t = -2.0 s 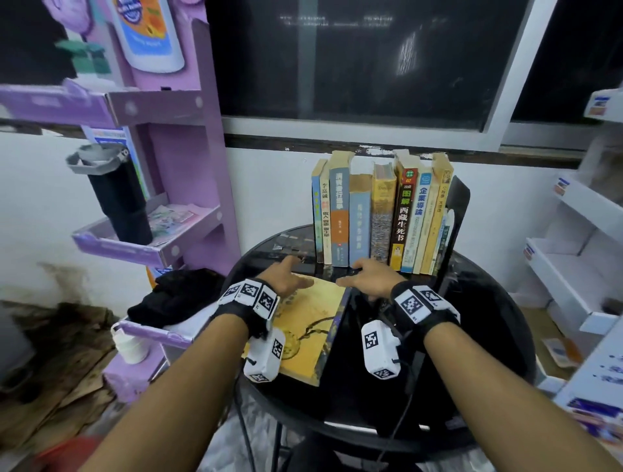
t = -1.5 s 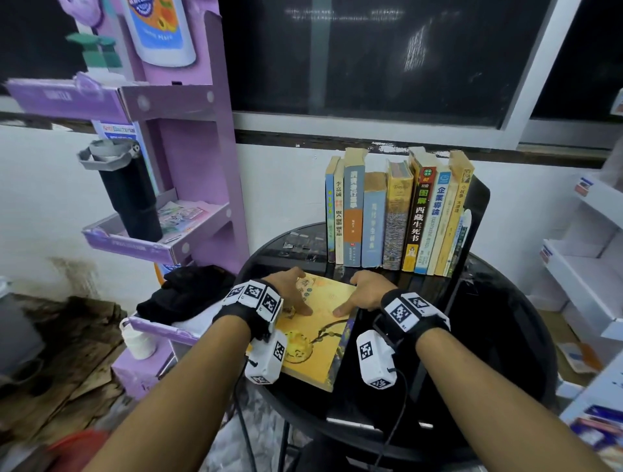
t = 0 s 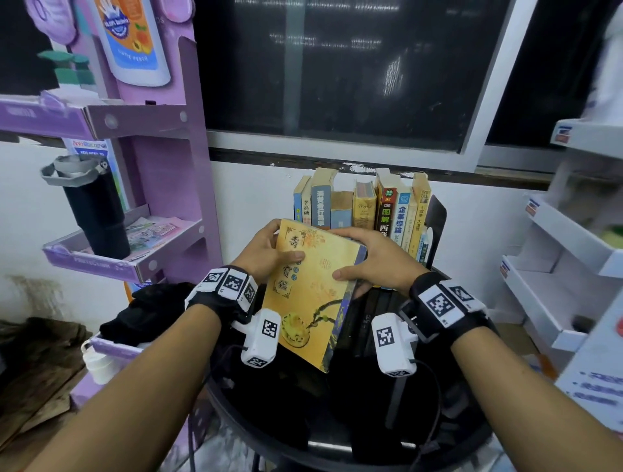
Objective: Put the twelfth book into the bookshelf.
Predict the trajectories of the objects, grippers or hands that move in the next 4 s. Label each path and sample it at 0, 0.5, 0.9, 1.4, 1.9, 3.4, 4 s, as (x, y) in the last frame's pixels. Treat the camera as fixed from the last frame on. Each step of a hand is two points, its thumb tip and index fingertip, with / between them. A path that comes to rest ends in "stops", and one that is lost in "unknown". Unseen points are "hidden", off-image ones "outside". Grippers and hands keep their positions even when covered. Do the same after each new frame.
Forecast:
yellow book with dark blue spine: (311, 292) (358, 290) (431, 288) (490, 260) (496, 199) (445, 206) (433, 223)
row of upright books: (363, 211) (363, 211) (363, 211) (377, 231) (374, 226) (366, 224) (365, 223)
left hand: (302, 257)/(296, 234) (350, 250)/(341, 229) (399, 236)/(389, 203) (428, 230)/(419, 184) (436, 236)/(427, 186) (426, 241)/(421, 187) (425, 240)/(421, 185)
right hand: (335, 277)/(325, 233) (376, 263)/(374, 225) (451, 252)/(448, 219) (513, 230)/(518, 199) (520, 173)/(537, 135) (459, 189)/(471, 160) (441, 209)/(441, 188)

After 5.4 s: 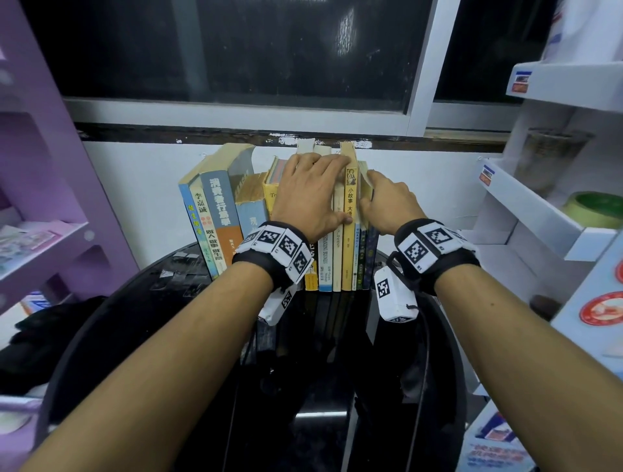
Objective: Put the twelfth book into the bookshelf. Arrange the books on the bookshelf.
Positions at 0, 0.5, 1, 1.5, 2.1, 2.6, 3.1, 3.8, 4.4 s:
yellow book with dark blue spine: (370, 229) (369, 228) (374, 226) (371, 227) (372, 226) (374, 228) (367, 229) (373, 228) (373, 216)
row of upright books: (275, 222) (275, 220) (282, 225) (282, 224) (289, 224) (293, 225) (288, 225) (288, 225) (278, 221)
left hand: (355, 217)/(347, 157) (350, 214)/(345, 153) (264, 172)/(231, 117) (208, 209)/(198, 191) (220, 210)/(212, 196) (226, 211)/(217, 195) (219, 211)/(211, 201) (219, 212)/(211, 198) (188, 176)/(190, 158)
right hand: (363, 195)/(364, 182) (355, 198)/(360, 187) (361, 211)/(382, 174) (351, 226)/(377, 188) (355, 227)/(374, 188) (358, 228)/(374, 193) (352, 226)/(366, 193) (358, 220)/(376, 188) (242, 264)/(228, 218)

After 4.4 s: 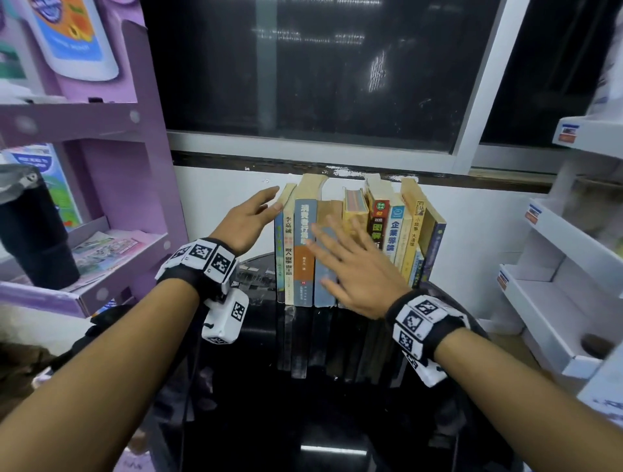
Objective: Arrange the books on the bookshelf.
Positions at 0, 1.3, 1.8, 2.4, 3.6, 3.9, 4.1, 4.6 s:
left hand: (280, 202)/(278, 186) (298, 224)/(293, 187) (310, 216)/(303, 179) (323, 232)/(324, 190) (377, 223)/(379, 188) (370, 222)/(375, 189) (370, 222)/(374, 190) (399, 216)/(398, 179)
right hand: (319, 278)/(309, 238) (293, 303)/(273, 271) (318, 303)/(299, 270) (321, 306)/(304, 269) (350, 296)/(333, 264) (351, 294)/(335, 262) (351, 295)/(334, 261) (380, 299)/(361, 266)

